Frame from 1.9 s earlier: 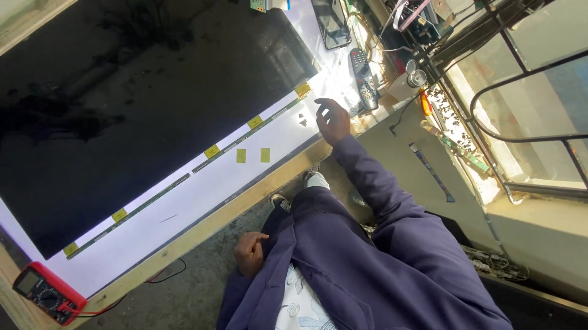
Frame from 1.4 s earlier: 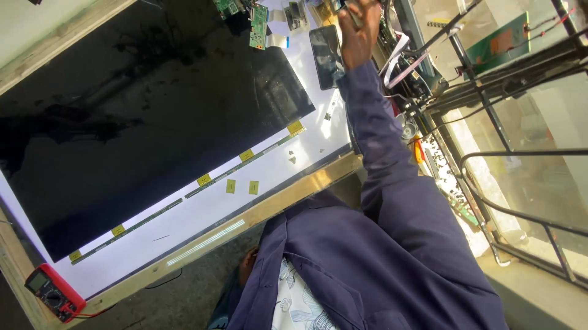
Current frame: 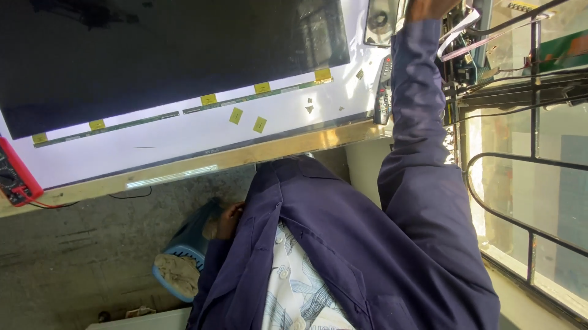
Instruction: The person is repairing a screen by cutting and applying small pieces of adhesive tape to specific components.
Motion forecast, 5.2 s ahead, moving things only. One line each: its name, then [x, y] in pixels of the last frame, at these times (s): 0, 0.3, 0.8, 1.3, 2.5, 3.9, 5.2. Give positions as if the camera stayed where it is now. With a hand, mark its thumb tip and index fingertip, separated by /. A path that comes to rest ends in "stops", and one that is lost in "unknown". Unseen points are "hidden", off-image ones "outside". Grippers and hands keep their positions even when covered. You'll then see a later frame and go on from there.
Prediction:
clear plastic bag: hidden [343, 6] [298, 58] [300, 64] [283, 36] stops
white tape reel with blue hub: hidden [345, 4] [299, 63] [310, 62] [360, 112] [181, 203] [51, 231]
left hand: [242, 214]/[246, 208] [244, 195]/[249, 191] [284, 53]/[285, 40] [307, 40]/[308, 35] [358, 132]/[368, 78] [174, 236]/[145, 194] [3, 250]/[25, 250]

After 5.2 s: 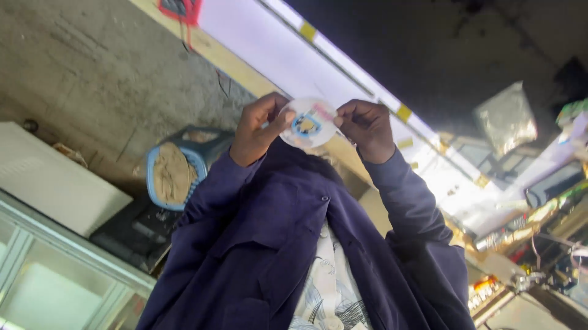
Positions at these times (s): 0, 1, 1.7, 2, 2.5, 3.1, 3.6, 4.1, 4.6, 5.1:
white tape reel with blue hub: [308, 124] [129, 30] outside [366, 108] [527, 265] [446, 229] [402, 199] [382, 190] [386, 176] [353, 145]
black and yellow scissors: hidden outside [307, 98] [320, 207] [369, 273] [381, 249] [443, 239] [470, 224] [376, 190] [368, 228]
left hand: [289, 114]/[286, 123] [106, 22]/[117, 37] outside [316, 123]/[318, 102] [499, 257]/[496, 229] [450, 222]/[442, 209] [396, 223]/[412, 226] [354, 209]/[402, 158] [374, 208]/[421, 143] [310, 168]/[377, 93]
right hand: [336, 113]/[337, 116] outside [274, 97]/[276, 96] [306, 204]/[300, 193] [371, 291]/[360, 254] [379, 252]/[385, 232] [410, 200]/[424, 203] [415, 189]/[422, 197] [396, 192]/[393, 184] [353, 235]/[352, 214]

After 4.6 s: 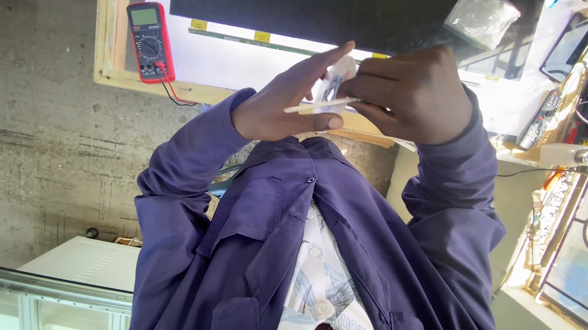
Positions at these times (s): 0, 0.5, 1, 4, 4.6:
white tape reel with blue hub: [333, 87] [282, 69] [293, 82] hidden hidden
black and yellow scissors: [331, 104] [356, 150] [332, 207] [306, 135] [306, 135]
left hand: [337, 119]/[347, 45] [258, 104]/[276, 18] [259, 121]/[286, 41] [272, 121]/[272, 124] [279, 124]/[277, 124]
right hand: [345, 94]/[344, 92] [346, 162]/[338, 146] [345, 206]/[328, 185] [318, 144]/[318, 133] [319, 146]/[318, 132]

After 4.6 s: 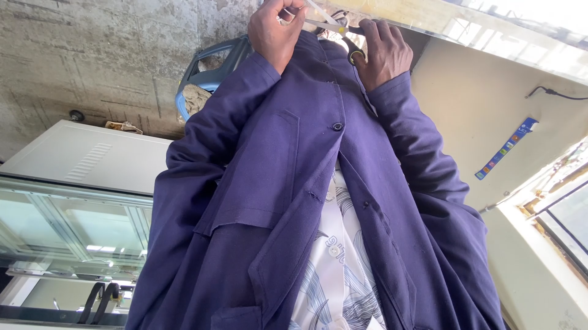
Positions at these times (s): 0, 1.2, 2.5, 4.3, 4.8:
black and yellow scissors: [342, 32] [340, 32] [318, 35] outside hidden
left hand: [303, 10]/[299, 11] [301, 11]/[302, 12] [248, 18]/[249, 29] [251, 20]/[252, 25] [273, 29]/[275, 41]
right hand: [359, 53]/[362, 30] [360, 56]/[359, 29] [320, 66]/[311, 56] outside unknown

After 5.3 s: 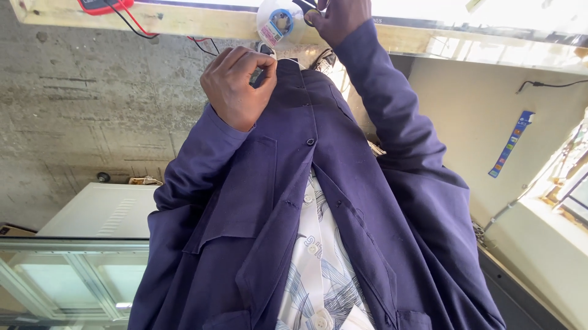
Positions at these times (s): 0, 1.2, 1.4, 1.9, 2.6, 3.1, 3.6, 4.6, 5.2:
thin white strip of tape: [274, 53] [349, 82] [363, 83] [460, 57] [475, 17] [476, 8] stops
small white cotton wad: hidden hidden hidden hidden [505, 17] outside [480, 2] [475, 5] [478, 1]
left hand: [268, 57]/[268, 67] [319, 64]/[321, 85] [339, 65]/[344, 78] [454, 42]/[453, 47] outside outside stops

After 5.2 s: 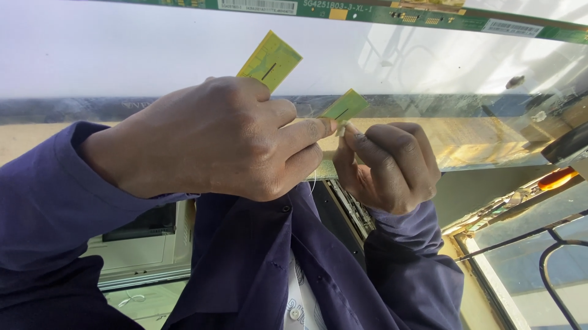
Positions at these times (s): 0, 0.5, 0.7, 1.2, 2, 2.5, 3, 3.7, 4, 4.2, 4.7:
small white cotton wad: [344, 128] [352, 122] [362, 129] [368, 127] [381, 115] [379, 112] [386, 117] [369, 109] [369, 110] [380, 115] [358, 119]
right hand: [355, 131]/[352, 136] [364, 127]/[363, 133] [368, 128]/[368, 135] [372, 125]/[373, 135] [386, 114]/[385, 125] [385, 114]/[385, 126] [395, 118]/[394, 121] [384, 111]/[369, 114] [376, 115]/[371, 121] [393, 113]/[378, 123] [373, 117]/[359, 123]

